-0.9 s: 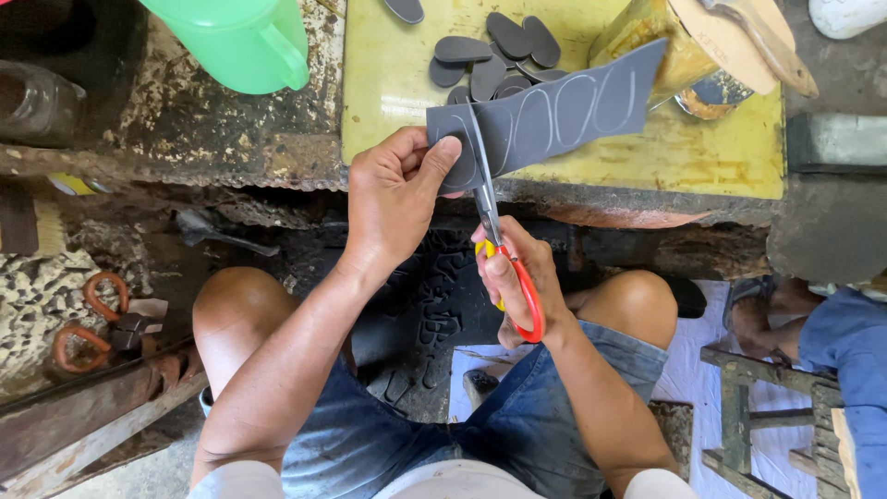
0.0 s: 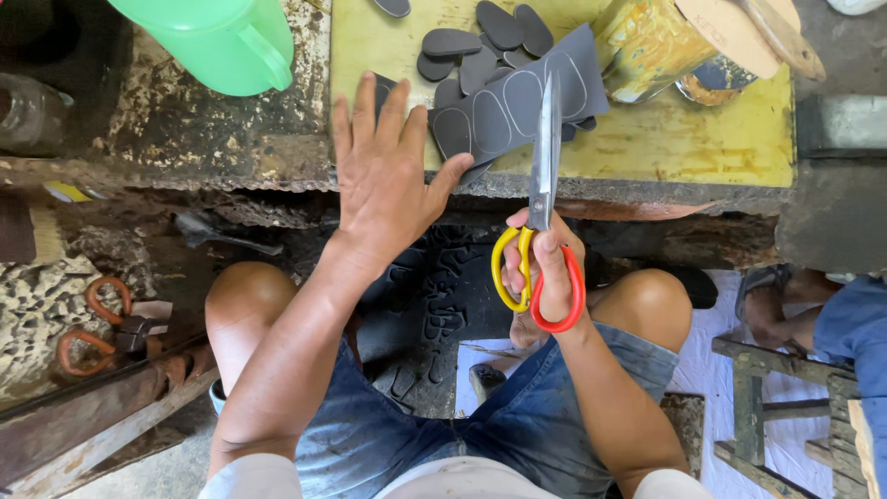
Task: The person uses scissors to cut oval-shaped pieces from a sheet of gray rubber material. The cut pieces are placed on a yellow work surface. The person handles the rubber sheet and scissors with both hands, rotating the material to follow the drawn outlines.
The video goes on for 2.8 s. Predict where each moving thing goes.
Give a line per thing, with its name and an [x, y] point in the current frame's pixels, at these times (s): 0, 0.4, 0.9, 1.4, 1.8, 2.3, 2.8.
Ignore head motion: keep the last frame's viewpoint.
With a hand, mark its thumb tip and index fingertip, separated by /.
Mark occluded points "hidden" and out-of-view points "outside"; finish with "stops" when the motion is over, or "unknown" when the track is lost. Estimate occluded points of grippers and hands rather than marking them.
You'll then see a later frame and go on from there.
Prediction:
scissors with red and yellow handles: [539, 222] [546, 243] [521, 239] [505, 226] [505, 219] [549, 219] [547, 234]
gray rubber strip with drawn ovals: [518, 103] [533, 101] [576, 101] [554, 99] [519, 74] [519, 74] [497, 31]
small gray rubber rectangle with one oval outline: hidden hidden hidden [470, 143] [424, 117] [377, 100] [374, 91]
left hand: [472, 155]/[418, 109] [469, 138]/[453, 106] [500, 152]/[498, 150] [477, 154]/[474, 150] [434, 124]/[420, 95] [504, 126]/[436, 152] [465, 91]/[448, 107]
right hand: [546, 235]/[512, 225] [541, 282]/[513, 250] [511, 283]/[494, 227] [499, 255]/[482, 236] [499, 244]/[478, 237] [565, 238]/[519, 223] [551, 269]/[525, 258]

